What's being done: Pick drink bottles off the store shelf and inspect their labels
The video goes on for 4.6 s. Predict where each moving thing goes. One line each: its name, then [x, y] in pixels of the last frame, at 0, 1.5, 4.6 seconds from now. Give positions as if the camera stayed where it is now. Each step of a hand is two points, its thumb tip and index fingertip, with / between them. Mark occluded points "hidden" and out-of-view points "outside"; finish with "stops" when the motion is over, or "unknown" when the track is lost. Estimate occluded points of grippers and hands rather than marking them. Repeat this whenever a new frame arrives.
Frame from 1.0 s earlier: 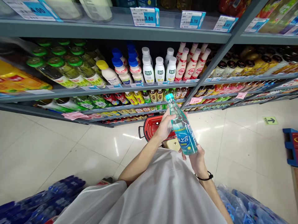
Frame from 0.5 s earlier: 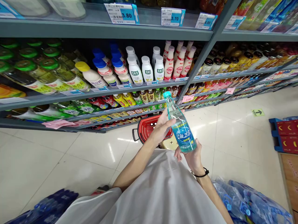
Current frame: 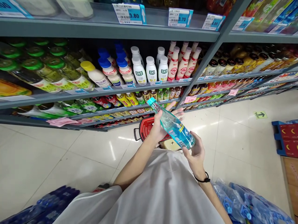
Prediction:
teal-capped blue drink bottle: [173, 125] [187, 142] [165, 140]
left hand: [162, 108]/[177, 102] [182, 124]/[173, 122] unknown
right hand: [182, 146]/[190, 133] [207, 151]/[192, 164] [196, 122]/[202, 126]

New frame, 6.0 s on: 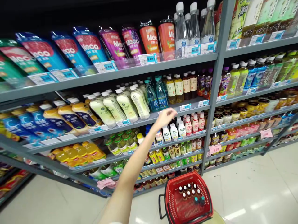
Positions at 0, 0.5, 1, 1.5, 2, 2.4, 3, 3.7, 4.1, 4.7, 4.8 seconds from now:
teal-capped blue drink bottle: [161, 94] [161, 94] [166, 108] [215, 173] [208, 170] [207, 175] [220, 183] [273, 198] [281, 212] outside outside
left hand: [175, 112]/[177, 115] [166, 90]/[156, 88] [175, 107]/[163, 105] [211, 162]/[207, 150] [193, 150]/[205, 150] [177, 152]/[201, 151] [186, 151]/[210, 160] [253, 162]/[257, 162] [264, 180]/[267, 178] [213, 215]/outside [194, 216]/outside

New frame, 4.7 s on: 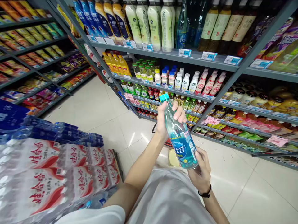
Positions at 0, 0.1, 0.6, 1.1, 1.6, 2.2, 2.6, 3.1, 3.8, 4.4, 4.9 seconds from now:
teal-capped blue drink bottle: [179, 134] [170, 130] [134, 112] [123, 108] [118, 105] [120, 103] [119, 100] [118, 104] [114, 107] [110, 108] [133, 110]
left hand: [166, 98]/[172, 112] [157, 94]/[163, 109] [121, 78]/[127, 91] [106, 77]/[115, 87] [107, 75]/[121, 83] [109, 78]/[122, 80] [103, 76]/[118, 76] [101, 76]/[117, 80] [96, 77]/[112, 81] [95, 82]/[110, 86] [120, 81]/[133, 84]
right hand: [189, 161]/[195, 154] [183, 158]/[185, 149] [148, 137]/[144, 125] [132, 132]/[141, 123] [121, 134]/[127, 127] [132, 130]/[117, 136] [121, 128]/[131, 123] [130, 128]/[119, 132] [131, 127]/[110, 144] [108, 132]/[114, 149] [143, 134]/[137, 134]

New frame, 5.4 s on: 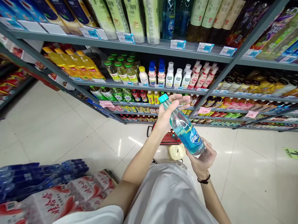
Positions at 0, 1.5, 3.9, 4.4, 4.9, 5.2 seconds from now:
teal-capped blue drink bottle: [184, 128] hidden [176, 132] [176, 132] [176, 132] hidden
teal-capped blue drink bottle: [169, 19] hidden outside [190, 6] [222, 69] [213, 110]

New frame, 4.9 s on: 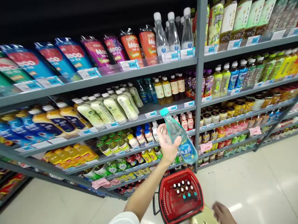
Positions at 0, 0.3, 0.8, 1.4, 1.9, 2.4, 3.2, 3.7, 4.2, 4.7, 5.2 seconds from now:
teal-capped blue drink bottle: [180, 138] [202, 164] [200, 170] stops
left hand: [180, 136]/[165, 125] [202, 156]/[193, 141] [197, 154]/[198, 146] [198, 161]/[198, 150] [194, 156]/[198, 149] [197, 164]/[198, 150] [197, 166]/[196, 152] [197, 164]/[195, 152] [196, 163]/[194, 152] [195, 162]/[193, 153] [196, 161]/[194, 152]
right hand: [204, 195]/[206, 203] [216, 186]/[197, 193] [210, 203]/[207, 195] [208, 205]/[223, 194] [209, 209]/[223, 196] [215, 216]/[219, 204] [219, 221]/[219, 202] [222, 222]/[220, 208] [222, 222]/[216, 200] [220, 219]/[215, 201] [218, 217]/[214, 201]

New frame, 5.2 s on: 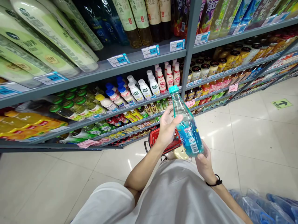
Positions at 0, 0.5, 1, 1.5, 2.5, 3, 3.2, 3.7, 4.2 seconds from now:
teal-capped blue drink bottle: [187, 124] [185, 122] [188, 121] [189, 122] [191, 124] [182, 124] [177, 123] [174, 127] [191, 124]
left hand: [183, 115]/[180, 107] [182, 113]/[179, 105] [185, 113]/[182, 104] [187, 112]/[184, 105] [190, 114]/[187, 108] [178, 114]/[177, 108] [165, 109]/[175, 106] [153, 102]/[171, 103] [181, 98]/[192, 95]
right hand: [197, 155]/[194, 144] [196, 154]/[192, 143] [197, 154]/[193, 143] [197, 155]/[193, 143] [201, 158]/[194, 149] [192, 156]/[189, 146] [181, 152]/[194, 143] [185, 150]/[198, 147] [190, 156]/[203, 145]

